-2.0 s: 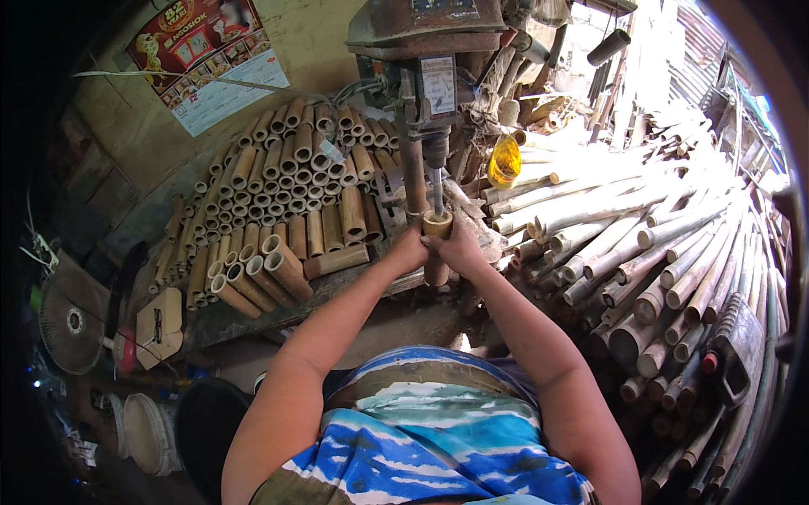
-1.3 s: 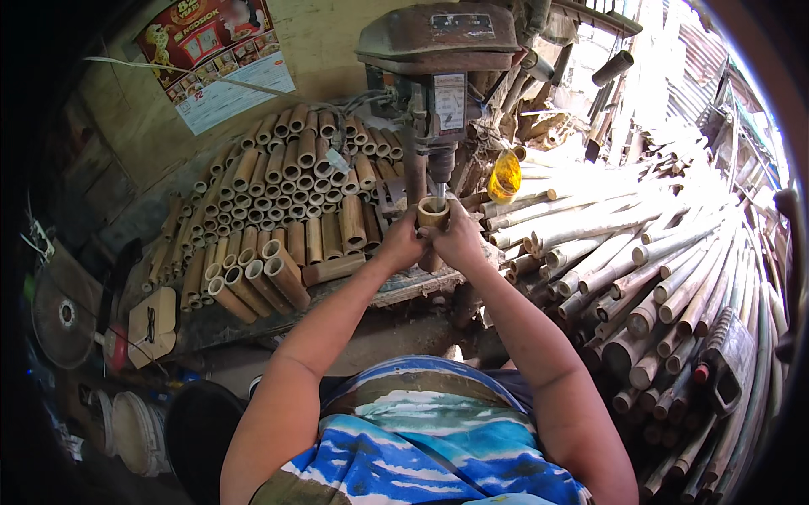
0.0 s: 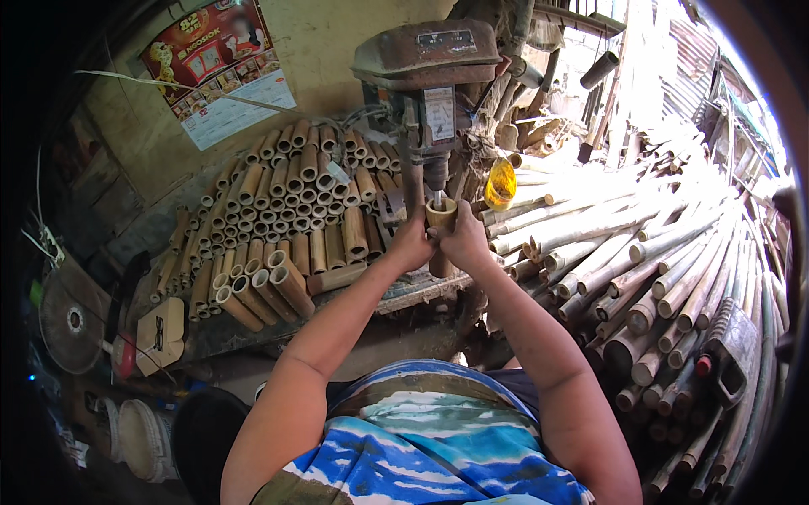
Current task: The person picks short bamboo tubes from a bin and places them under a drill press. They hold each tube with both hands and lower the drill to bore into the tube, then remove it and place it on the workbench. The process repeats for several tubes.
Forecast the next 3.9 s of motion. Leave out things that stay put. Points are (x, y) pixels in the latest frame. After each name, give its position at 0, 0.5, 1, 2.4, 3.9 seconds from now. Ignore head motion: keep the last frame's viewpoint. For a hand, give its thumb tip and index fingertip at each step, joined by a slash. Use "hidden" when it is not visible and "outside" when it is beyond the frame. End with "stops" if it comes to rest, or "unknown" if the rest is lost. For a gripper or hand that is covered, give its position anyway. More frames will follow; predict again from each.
short tan bamboo tube: (441, 232) (432, 230) (434, 222) (432, 228) (431, 217)

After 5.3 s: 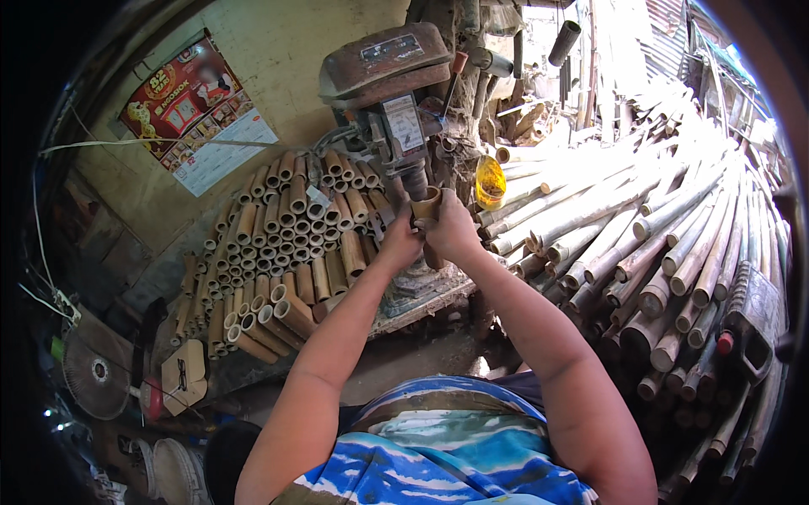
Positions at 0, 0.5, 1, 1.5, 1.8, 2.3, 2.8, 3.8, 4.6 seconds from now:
short tan bamboo tube: (429, 221) (418, 234) (433, 229) (421, 238) (434, 279) (458, 312) (450, 296) (436, 257) (430, 239)
left hand: (430, 228)/(424, 201) (418, 245)/(411, 212) (430, 235)/(424, 202) (421, 251)/(410, 215) (439, 285)/(422, 253) (453, 321)/(450, 290) (449, 307)/(435, 271) (441, 263)/(428, 231) (432, 244)/(420, 215)
right hand: (427, 222)/(441, 201) (418, 238)/(431, 214) (431, 230)/(447, 210) (421, 246)/(434, 221) (436, 277)/(449, 256) (458, 284)/(439, 295) (447, 289)/(451, 268) (430, 261)/(438, 233) (424, 243)/(437, 221)

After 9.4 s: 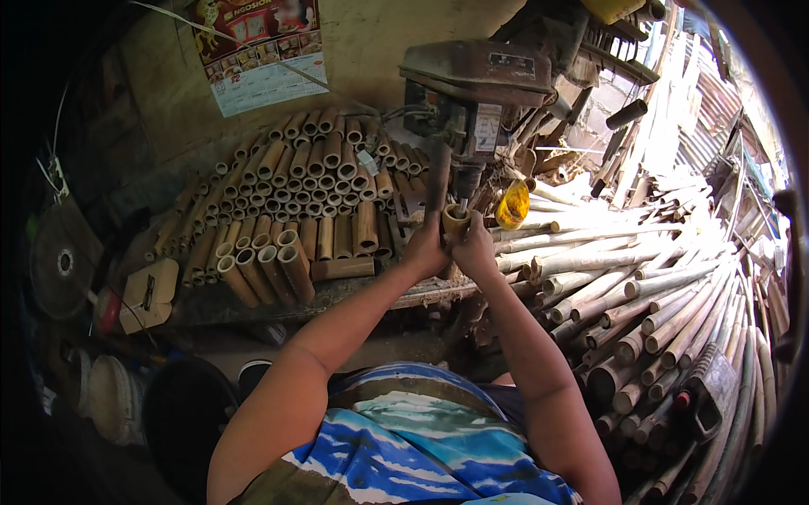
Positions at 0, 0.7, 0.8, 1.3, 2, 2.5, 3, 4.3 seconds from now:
short tan bamboo tube: (454, 235) (456, 230) (457, 230) (459, 231) (455, 217) (464, 225) (449, 220) (452, 310)
left hand: (449, 239)/(443, 215) (454, 236)/(446, 208) (454, 238)/(447, 209) (454, 242)/(450, 204) (447, 222)/(447, 194) (458, 230)/(458, 198) (443, 235)/(445, 197) (446, 317)/(461, 290)
right hand: (451, 232)/(467, 215) (452, 228)/(468, 216) (452, 229)/(469, 215) (459, 231)/(473, 211) (455, 212)/(469, 200) (465, 224)/(480, 208) (443, 223)/(468, 205) (471, 283)/(448, 295)

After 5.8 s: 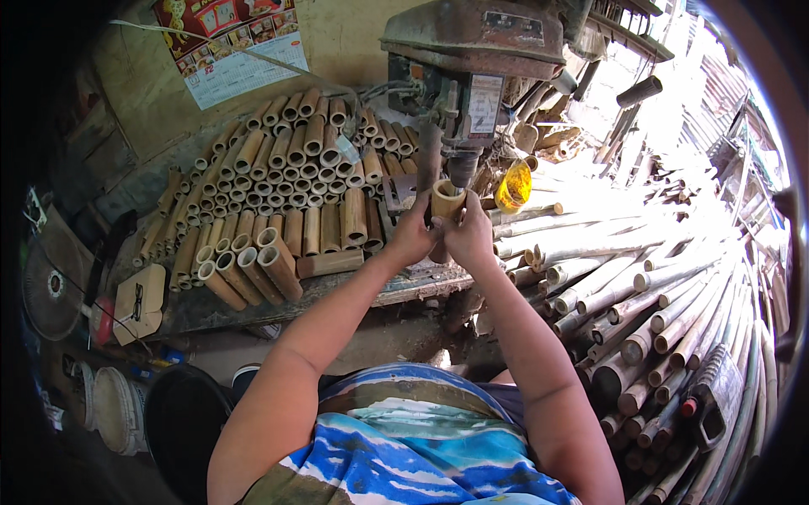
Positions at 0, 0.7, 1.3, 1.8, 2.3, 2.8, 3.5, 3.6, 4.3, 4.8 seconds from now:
short tan bamboo tube: (444, 216) (463, 219) (443, 215) (459, 226) (441, 234) (406, 295) (394, 304) (391, 306) (387, 309) (324, 231)
left hand: (448, 224)/(438, 186) (458, 224)/(453, 189) (439, 224)/(440, 189) (451, 235)/(454, 198) (436, 247)/(435, 209) (405, 325)/(388, 277) (412, 331)/(400, 293) (411, 332)/(400, 295) (402, 321)/(389, 288) (347, 246)/(335, 251)
right hand: (438, 219)/(459, 197) (456, 218)/(479, 195) (440, 217)/(459, 194) (456, 229)/(474, 205) (440, 238)/(459, 210) (402, 308)/(416, 268) (396, 319)/(405, 277) (396, 321)/(402, 278) (395, 326)/(397, 283) (431, 321)/(439, 292)

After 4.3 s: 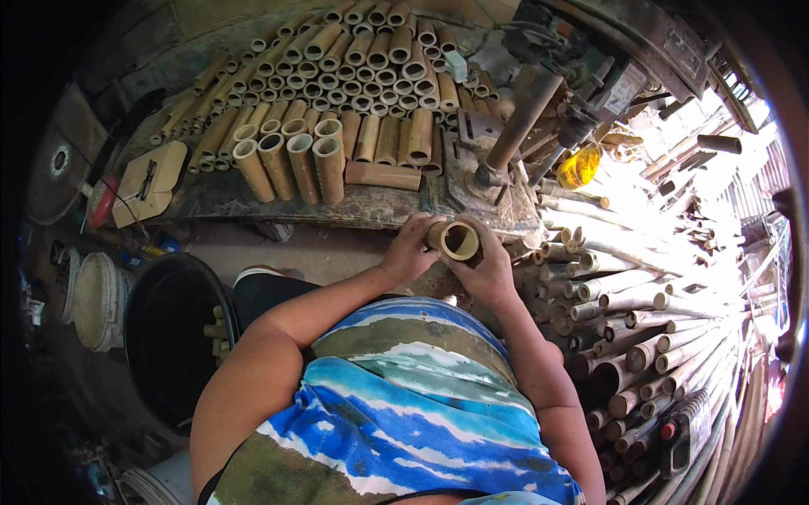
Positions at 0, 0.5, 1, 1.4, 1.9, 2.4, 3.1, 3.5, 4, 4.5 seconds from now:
short tan bamboo tube: (451, 239) (394, 139) (400, 130) stops
short brownish bamboo tube: (382, 175) (382, 175) (382, 175) (389, 176) (409, 191) (506, 219) (535, 185) (542, 185) (546, 190) (544, 173)
left hand: (443, 256)/(443, 218) (408, 163)/(390, 164) (396, 151)/(378, 143) (378, 187)/(386, 165) (394, 201)/(402, 173) (489, 219)/(491, 188) (510, 182)/(516, 155) (519, 180)/(524, 152) (519, 183)/(525, 150) (520, 167)/(523, 138)
right hand: (448, 258)/(465, 215) (476, 264)/(489, 237) (492, 286)/(501, 267) (489, 288)/(497, 272) (489, 277)/(499, 259) (487, 201)/(509, 191) (515, 177)/(538, 165) (522, 175)/(544, 164) (523, 181)/(546, 167) (525, 165)/(547, 150)

